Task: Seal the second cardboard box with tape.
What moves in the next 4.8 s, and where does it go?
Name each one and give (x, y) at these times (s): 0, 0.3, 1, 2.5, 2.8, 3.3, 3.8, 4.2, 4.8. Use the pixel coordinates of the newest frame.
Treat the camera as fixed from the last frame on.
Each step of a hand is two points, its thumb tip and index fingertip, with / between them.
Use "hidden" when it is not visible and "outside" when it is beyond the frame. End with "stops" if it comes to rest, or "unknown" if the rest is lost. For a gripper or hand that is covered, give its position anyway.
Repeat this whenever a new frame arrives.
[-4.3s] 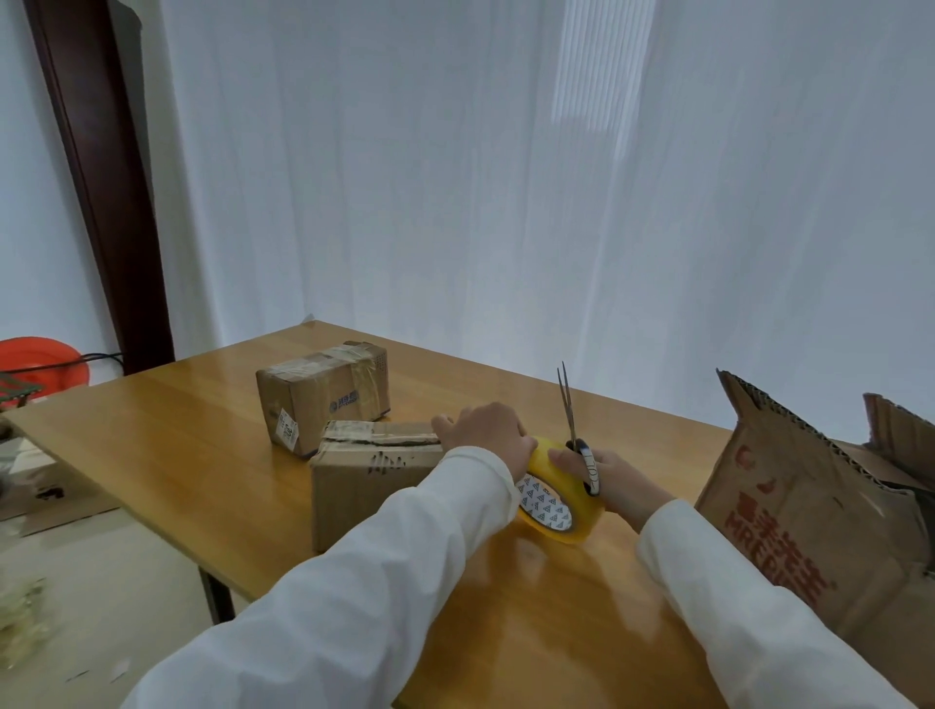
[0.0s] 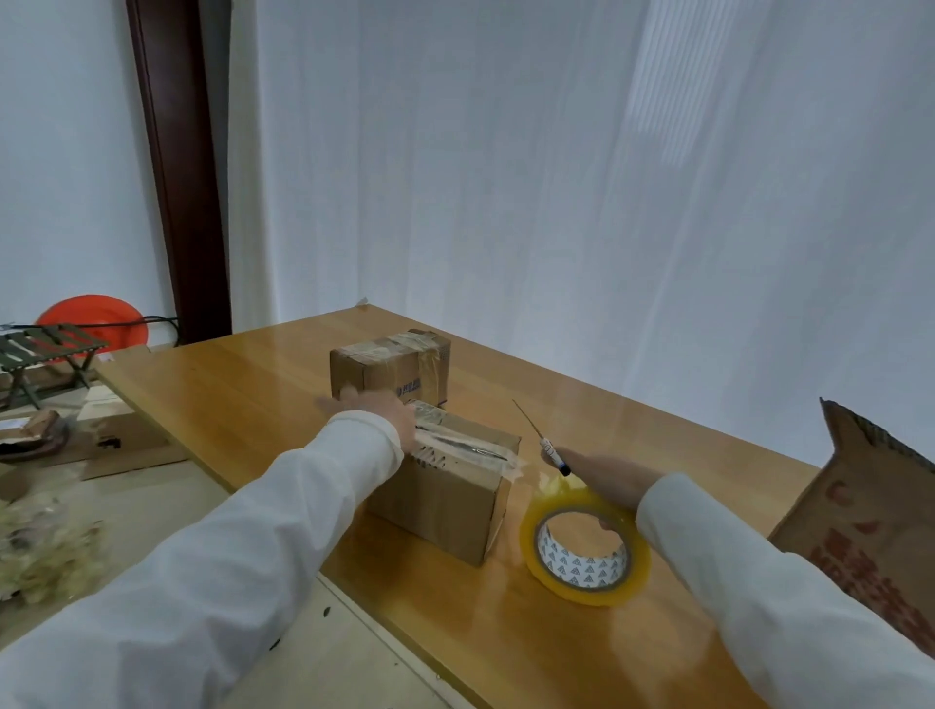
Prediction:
small cardboard box with white shipping label: hidden (451, 482) (456, 487) (407, 477) (407, 476) stops
yellow packing tape roll: hidden (580, 544) (586, 502) (515, 484) (515, 484) (541, 485) (560, 487) stops
black-handled scissors: hidden (548, 435) (571, 403) (535, 394) (512, 397) (536, 412) (584, 358) (522, 480) (515, 516)

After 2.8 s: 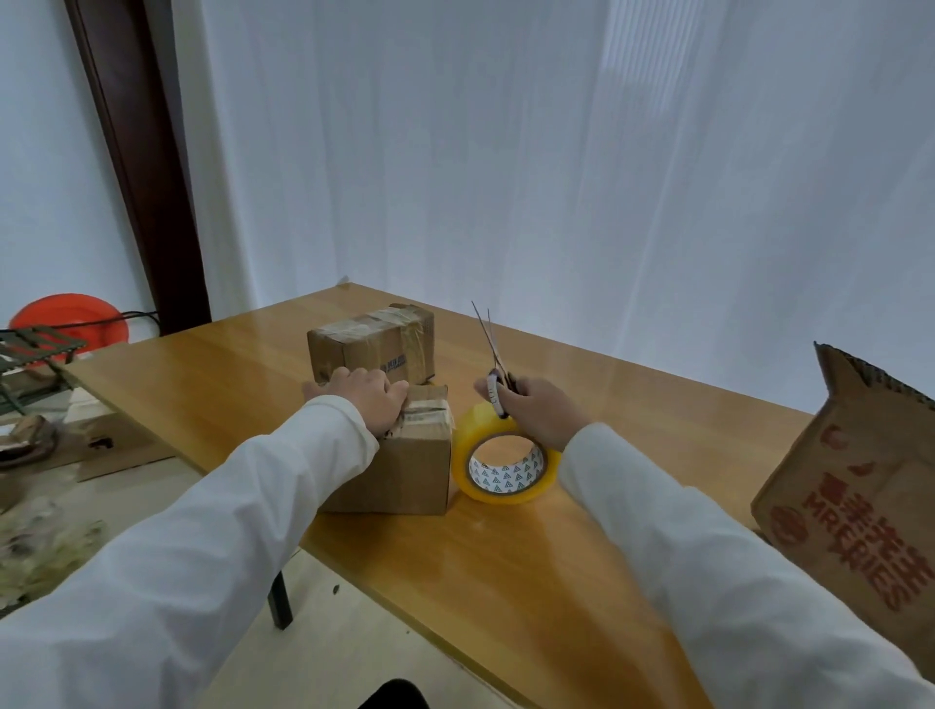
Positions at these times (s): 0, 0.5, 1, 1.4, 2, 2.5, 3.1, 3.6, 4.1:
small cardboard box with white shipping label: (394, 455) (397, 455) (401, 455) (403, 455) (405, 457) (402, 456) (411, 459) (388, 441) (406, 437)
yellow packing tape roll: (505, 455) (532, 453) (547, 455) stops
black-handled scissors: (498, 365) (524, 378) (574, 320) (519, 450) (521, 492) (480, 465) (561, 445) (579, 448) (599, 461)
left hand: (395, 378)/(380, 398) (404, 380)/(386, 395) (405, 381)/(388, 393) (406, 379)/(388, 391) (404, 378)/(385, 390) (404, 378)/(388, 392) (454, 380)/(414, 366) (451, 412)/(437, 375) (531, 445)/(540, 402)
right hand: (473, 381)/(500, 414) (508, 384)/(514, 410) (546, 330)/(544, 360) (520, 439)/(519, 517) (532, 471)/(498, 558) (472, 451)/(452, 512) (547, 418)/(511, 507) (568, 429)/(526, 513) (593, 447)/(553, 531)

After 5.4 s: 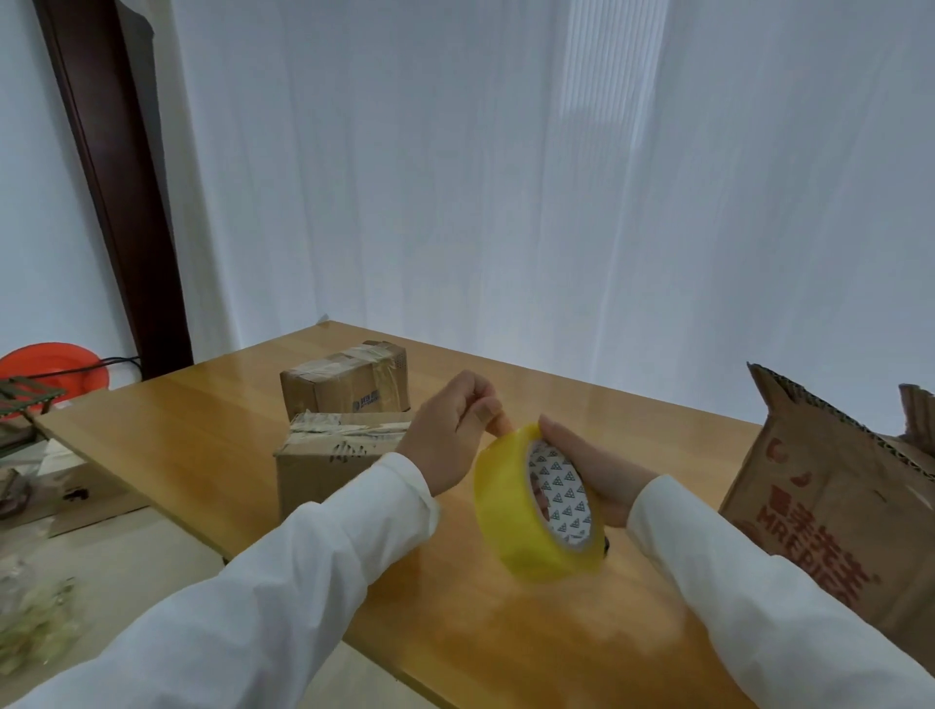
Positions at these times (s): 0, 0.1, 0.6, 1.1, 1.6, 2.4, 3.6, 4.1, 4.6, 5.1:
small cardboard box with white shipping label: (343, 465) (343, 465) (343, 465) (361, 475) (408, 493) (418, 493) (428, 489) (428, 489) (428, 489) (438, 484)
yellow packing tape roll: (539, 501) (535, 512) (510, 546) (539, 524) (570, 529) (594, 501) (518, 515) (518, 518) (502, 545) (493, 544)
left hand: (495, 399)/(498, 411) (495, 404)/(491, 410) (489, 441)/(482, 409) (460, 442)/(419, 404) (462, 471)/(485, 448) (439, 485)/(409, 421) (395, 382)/(378, 406) (393, 412)/(383, 439) (385, 459)/(371, 442) (467, 503)/(425, 413)
right hand: (523, 414)/(501, 477) (530, 415)/(511, 486) (499, 456)/(476, 457) (526, 456)/(513, 466) (552, 456)/(539, 463) (569, 415)/(558, 429) (481, 429)/(502, 485) (475, 442)/(504, 495) (463, 478)/(507, 530) (462, 475)/(488, 528)

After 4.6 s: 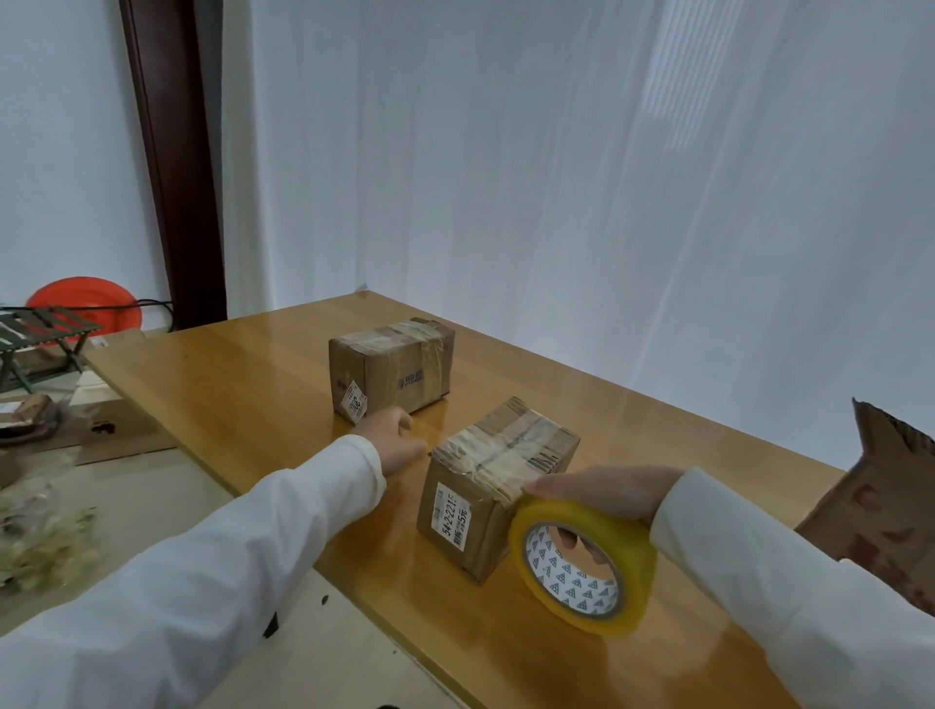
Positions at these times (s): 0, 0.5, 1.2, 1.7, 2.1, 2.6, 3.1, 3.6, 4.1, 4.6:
small cardboard box with white shipping label: (489, 482) (496, 481) (480, 457) (478, 449) (478, 450) (462, 449) (468, 428) (475, 431) (477, 423) (463, 428)
yellow packing tape roll: (581, 564) (568, 558) (557, 541) (547, 532) (548, 505) (540, 439) (550, 469) (534, 505) (520, 506) (516, 461)
left hand: (429, 443)/(413, 423) (523, 505)/(478, 402) (434, 400)/(441, 450) (494, 488)/(458, 396) (487, 459)/(453, 396) (462, 387)/(449, 413) (443, 371)/(447, 418) (426, 375)/(429, 419) (482, 456)/(466, 380) (465, 414)/(450, 378)
right hand: (520, 477)/(565, 540) (519, 474)/(544, 535) (504, 463)/(526, 513) (489, 461)/(510, 502) (529, 457)/(525, 492) (516, 373)/(522, 418) (500, 401)/(522, 449) (485, 433)/(506, 488) (474, 426)/(495, 484) (509, 404)/(503, 447)

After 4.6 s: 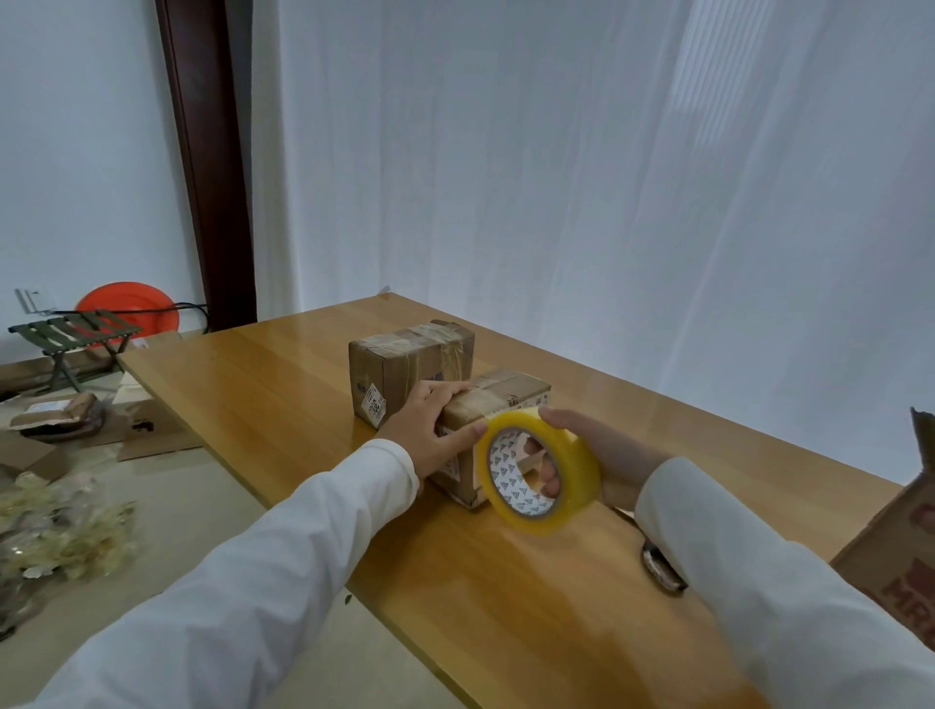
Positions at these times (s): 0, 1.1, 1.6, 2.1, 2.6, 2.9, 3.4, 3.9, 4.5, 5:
small cardboard box with white shipping label: (482, 434) (491, 445) (503, 442) (502, 438) (511, 431) (515, 431) (487, 429) (473, 423) (476, 438) (487, 443)
yellow packing tape roll: (536, 469) (561, 514) (565, 510) (581, 446) (579, 509) (565, 518) (549, 457) (540, 442) (545, 518) (554, 515)
left hand: (484, 420)/(469, 382) (440, 391)/(445, 422) (508, 469)/(476, 402) (506, 386)/(478, 419) (485, 377)/(478, 421) (481, 391)/(453, 397) (486, 423)/(467, 384) (442, 387)/(435, 405) (430, 388)/(421, 428) (493, 453)/(459, 379)
right hand: (529, 409)/(523, 454) (512, 451)/(527, 467) (516, 443)/(538, 482) (543, 381)/(560, 426) (523, 446)/(542, 473) (518, 449)/(542, 492) (542, 399)/(539, 441) (525, 382)/(522, 435) (489, 454)/(504, 485) (502, 463)/(527, 494)

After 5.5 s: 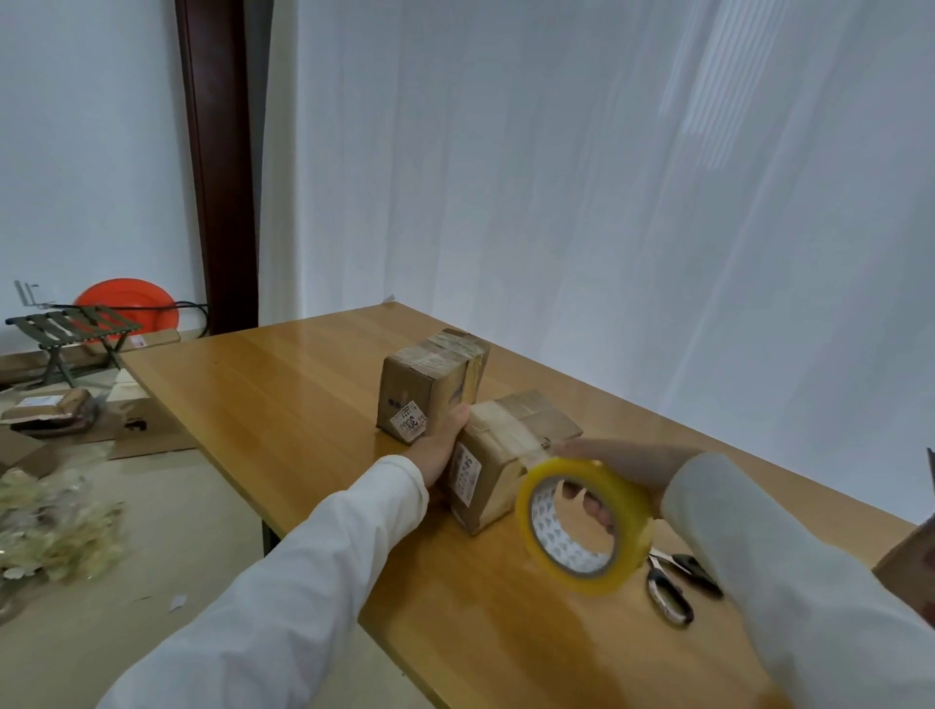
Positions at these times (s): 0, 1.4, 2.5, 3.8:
small cardboard box with white shipping label: (504, 453) (500, 441) (493, 465) (494, 548)
yellow packing tape roll: (583, 525) (569, 534) (582, 544) (643, 546)
black-handled scissors: (657, 563) (657, 563) (657, 563) (703, 592)
left hand: (475, 399)/(468, 430) (460, 393)/(454, 416) (502, 430)/(480, 395) (609, 528)/(587, 497)
right hand: (545, 449)/(566, 500) (500, 448)/(528, 468) (533, 467)/(559, 517) (671, 579)/(699, 575)

